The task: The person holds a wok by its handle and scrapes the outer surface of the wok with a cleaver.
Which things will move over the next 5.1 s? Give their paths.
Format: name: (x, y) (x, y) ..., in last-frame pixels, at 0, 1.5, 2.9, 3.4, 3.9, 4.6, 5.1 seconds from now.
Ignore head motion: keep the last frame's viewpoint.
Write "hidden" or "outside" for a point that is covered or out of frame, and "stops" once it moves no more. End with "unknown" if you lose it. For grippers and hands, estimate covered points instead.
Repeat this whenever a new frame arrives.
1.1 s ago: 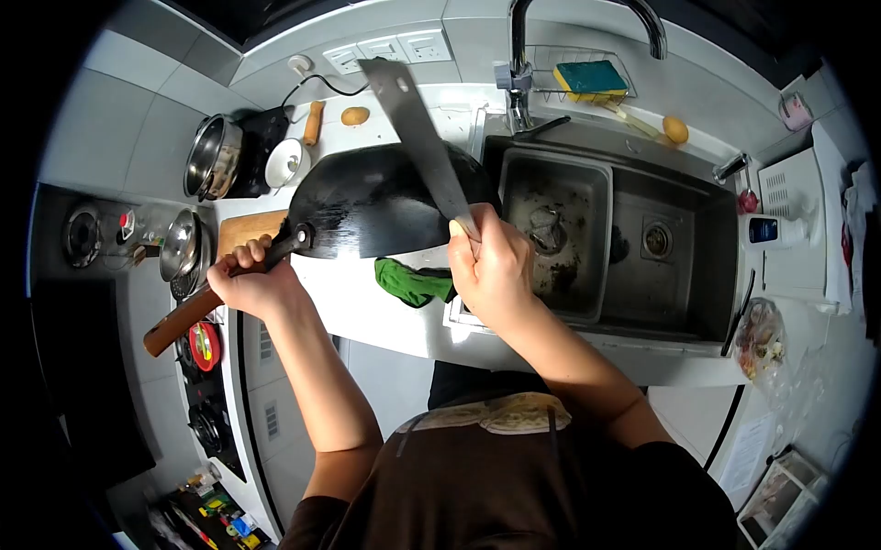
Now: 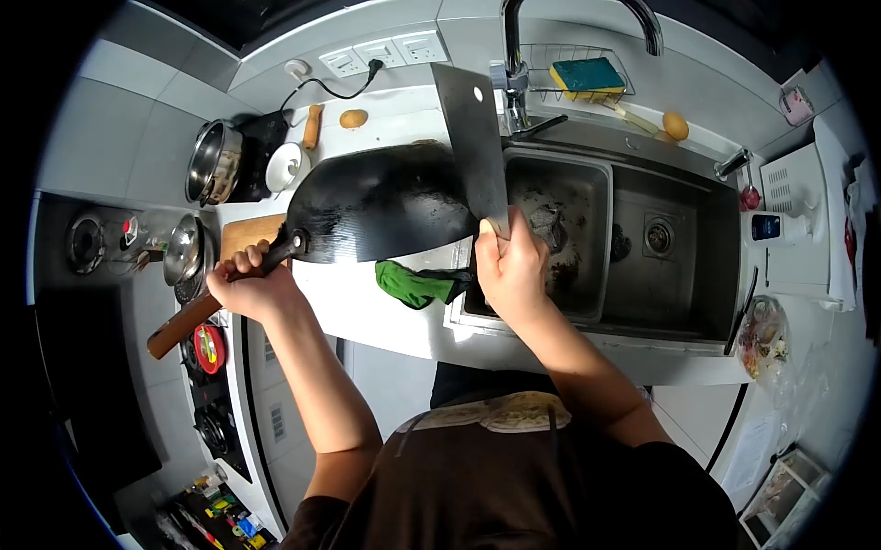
steel cleaver: (472, 143) (449, 144) (491, 140) (469, 146) (495, 133) (479, 133) (494, 138)

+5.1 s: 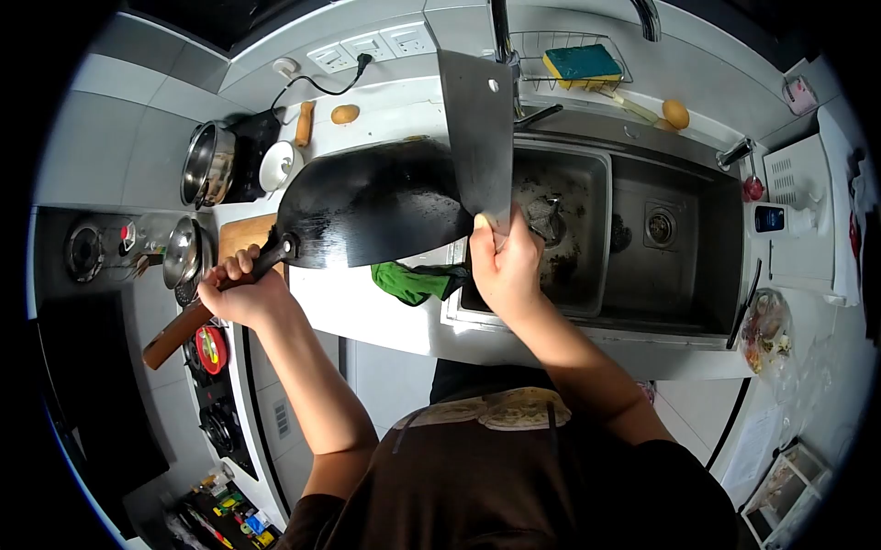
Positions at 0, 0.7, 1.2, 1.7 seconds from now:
steel cleaver: (480, 132) (483, 129) (451, 131) (462, 144)

